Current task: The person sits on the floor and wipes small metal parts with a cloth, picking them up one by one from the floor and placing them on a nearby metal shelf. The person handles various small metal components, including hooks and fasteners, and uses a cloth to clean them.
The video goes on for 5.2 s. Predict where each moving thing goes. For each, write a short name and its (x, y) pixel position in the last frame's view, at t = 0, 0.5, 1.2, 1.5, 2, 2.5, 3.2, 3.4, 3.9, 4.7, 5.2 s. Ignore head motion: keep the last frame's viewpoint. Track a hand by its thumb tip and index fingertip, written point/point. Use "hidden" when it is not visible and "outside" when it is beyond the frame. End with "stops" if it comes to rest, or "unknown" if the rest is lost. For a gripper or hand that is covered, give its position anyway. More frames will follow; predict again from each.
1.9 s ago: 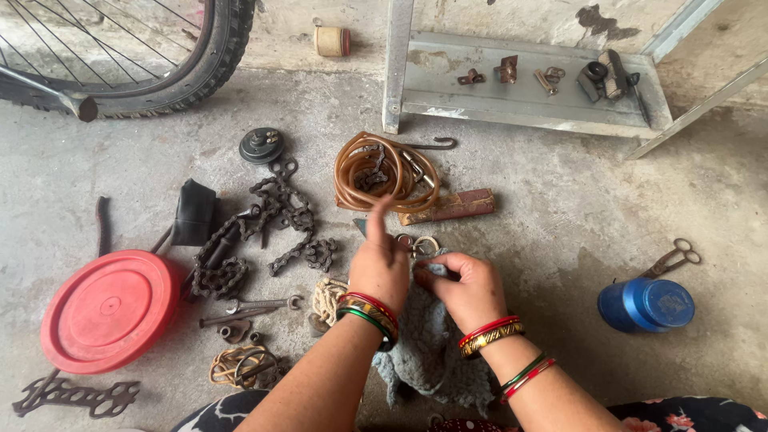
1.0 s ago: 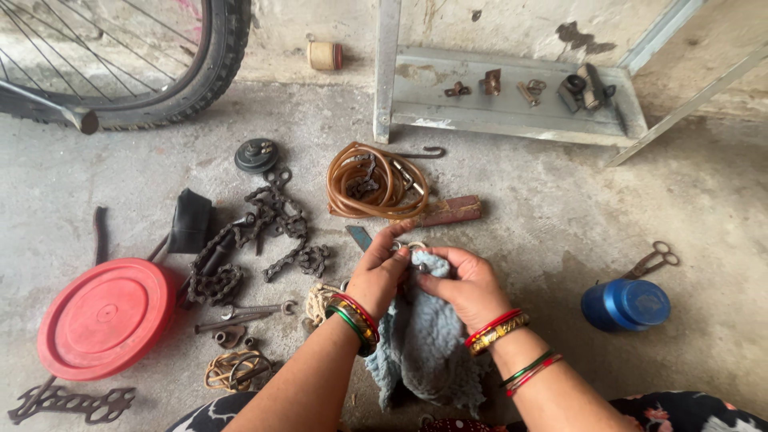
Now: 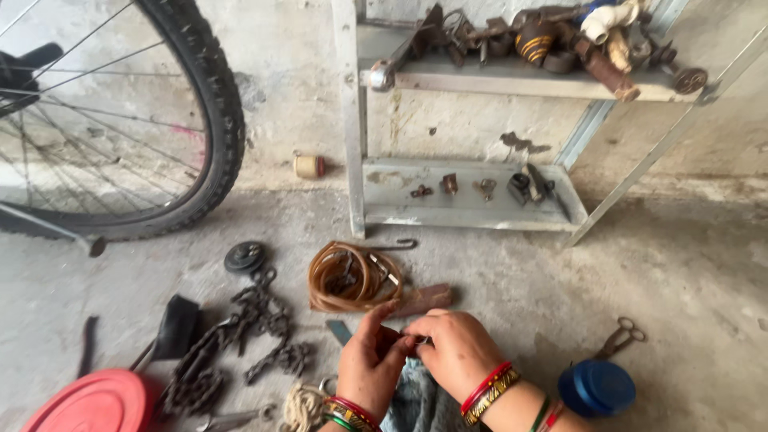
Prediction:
light blue cloth: (420, 402) (420, 402) (420, 402) (420, 402) (420, 402) (420, 402) (420, 402) (420, 402) (420, 402) outside (438, 423)
small metal bolt: (415, 341) (452, 211) (453, 192) (453, 190) (455, 202) stops
dark round metal nut: hidden hidden hidden hidden hidden hidden hidden hidden (376, 337) (382, 361) (405, 346)
left hand: (411, 338)/(397, 303) (427, 247)/(434, 204) (439, 223)/(428, 192) (440, 221)/(429, 188) (427, 229)/(415, 183) (389, 337)/(375, 281) (359, 367)/(361, 326) (359, 362)/(359, 323) (357, 370)/(365, 316) (381, 365)/(381, 342) (406, 357)/(398, 334)
right hand: (417, 344)/(407, 331) (450, 212)/(448, 209) (452, 194)/(450, 189) (453, 196)/(452, 185) (438, 225)/(437, 197) (400, 326)/(391, 298) (379, 345)/(374, 337) (377, 342)/(373, 334) (370, 344)/(375, 320) (418, 394)/(405, 374) (414, 356)/(416, 344)

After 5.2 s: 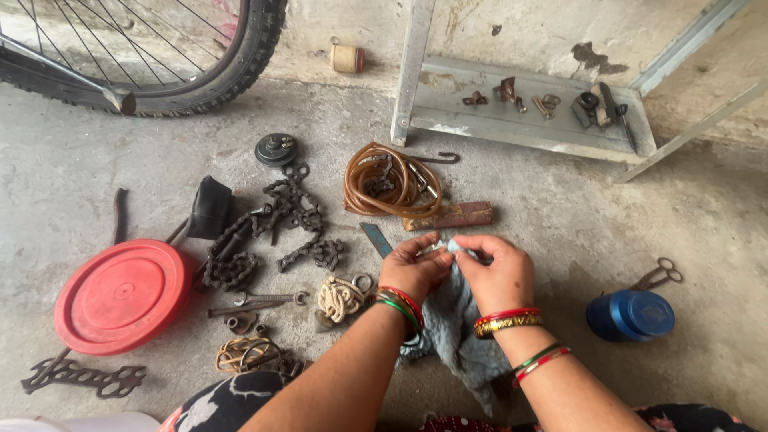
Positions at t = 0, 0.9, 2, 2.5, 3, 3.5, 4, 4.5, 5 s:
light blue cloth: (462, 322) (463, 327) (460, 328) (454, 330) (457, 327) (443, 333) (452, 336) (444, 331) (444, 325)
left hand: (444, 256)/(434, 235) (443, 251)/(436, 227) (440, 255)/(435, 220) (444, 251)/(444, 227) (448, 258)/(443, 226) (430, 243)/(421, 223) (447, 252)/(437, 224) (439, 250)/(431, 234) (441, 247)/(432, 230)
right hand: (456, 253)/(459, 242) (453, 251)/(469, 239) (454, 260)/(471, 250) (451, 258)/(453, 237) (460, 259)/(465, 232) (440, 258)/(441, 241) (441, 268)/(449, 252) (439, 268)/(447, 250) (442, 269)/(442, 251)

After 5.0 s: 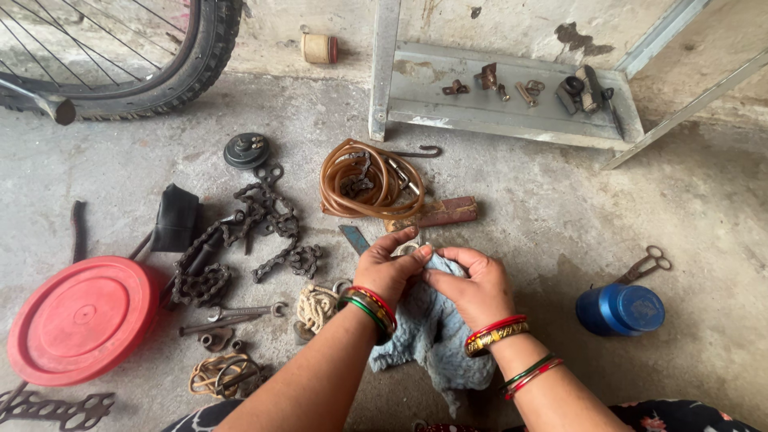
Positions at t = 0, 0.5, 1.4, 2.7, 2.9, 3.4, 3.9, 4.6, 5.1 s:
left hand: (427, 251)/(417, 233) (426, 250)/(417, 234) (416, 246)/(407, 237) (430, 252)/(430, 239) (418, 247)/(414, 232) (419, 245)/(408, 230) (420, 244)/(414, 228) (402, 238)/(399, 223) (410, 242)/(407, 228)
right hand: (428, 275)/(428, 256) (426, 273)/(432, 253) (452, 262)/(456, 251) (449, 251)/(454, 240) (439, 259)/(443, 244) (440, 246)/(444, 237) (439, 250)/(443, 241) (418, 267)/(420, 255) (425, 262)/(427, 247)

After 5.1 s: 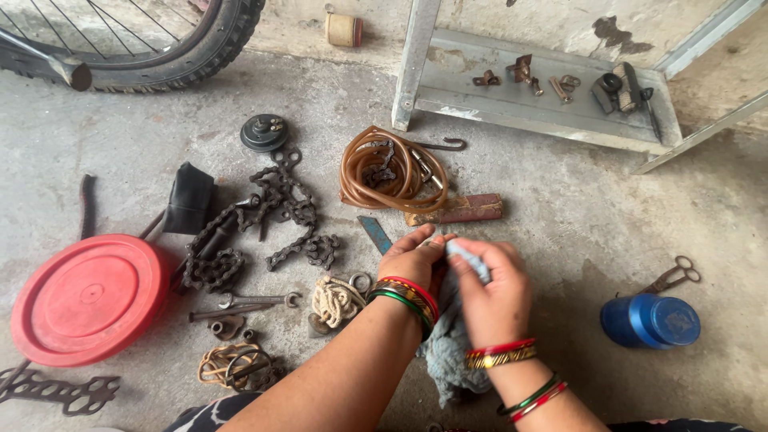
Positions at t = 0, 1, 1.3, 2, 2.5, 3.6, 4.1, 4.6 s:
dark round metal nut: (444, 242) (447, 258) (441, 246) hidden hidden hidden hidden hidden
left hand: (437, 237)/(432, 223) (434, 243)/(431, 233) (439, 243)/(439, 235) (455, 233)/(456, 233) (453, 245)/(441, 233) (459, 247)/(445, 235) (458, 239)/(444, 231) (450, 233)/(436, 223)
right hand: (455, 260)/(458, 244) (466, 256)/(470, 246) (458, 252)/(460, 238) (465, 254)/(482, 240) (461, 261)/(490, 234) (467, 252)/(493, 234) (464, 252)/(491, 237) (458, 253)/(479, 239)

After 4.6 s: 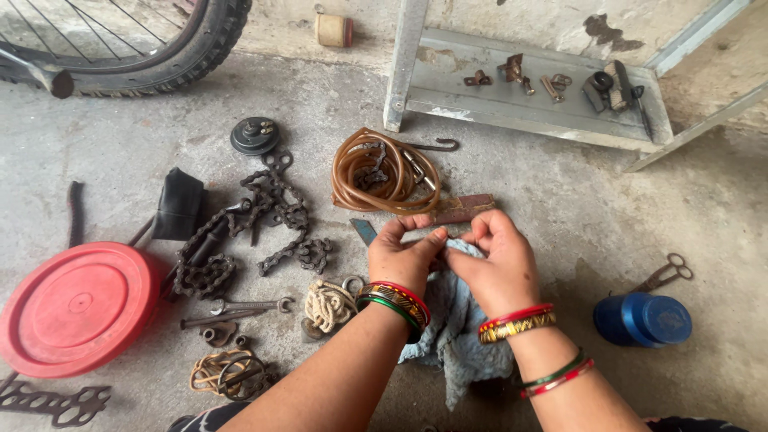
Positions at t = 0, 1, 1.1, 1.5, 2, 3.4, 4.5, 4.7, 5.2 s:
light blue cloth: (454, 324) (469, 331) (469, 331) (470, 321) (455, 335) (448, 336) (441, 297) (437, 296) (432, 286)
left hand: (444, 233)/(430, 223) (458, 244)/(447, 213) (463, 248)/(454, 211) (441, 235)/(430, 218) (436, 237)/(437, 245) (433, 235)/(427, 244) (412, 206)/(401, 187) (413, 194)/(402, 179) (406, 181)/(400, 171)
right hand: (452, 253)/(473, 239) (469, 256)/(486, 247) (476, 256)/(479, 248) (481, 249)/(480, 232) (452, 263)/(453, 248) (445, 264)/(441, 254) (435, 210)/(426, 183) (427, 205)/(429, 185) (422, 187)/(420, 170)

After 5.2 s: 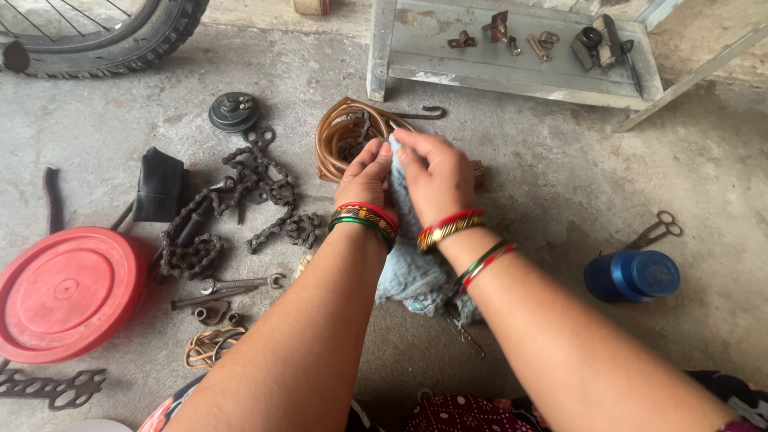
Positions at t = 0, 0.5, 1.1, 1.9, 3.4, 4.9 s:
light blue cloth: (415, 252) (430, 255) (435, 259) (431, 255) (442, 251) (444, 262)
left hand: (387, 149)/(381, 139) (417, 165)/(409, 152) (421, 179)/(414, 170) (421, 179)/(415, 169) (413, 170)/(428, 169) (424, 170)/(438, 161)
right hand: (401, 152)/(399, 134) (431, 143)/(425, 142) (433, 162)/(432, 157) (430, 168)/(429, 158) (435, 166)/(440, 153) (446, 172)/(452, 158)

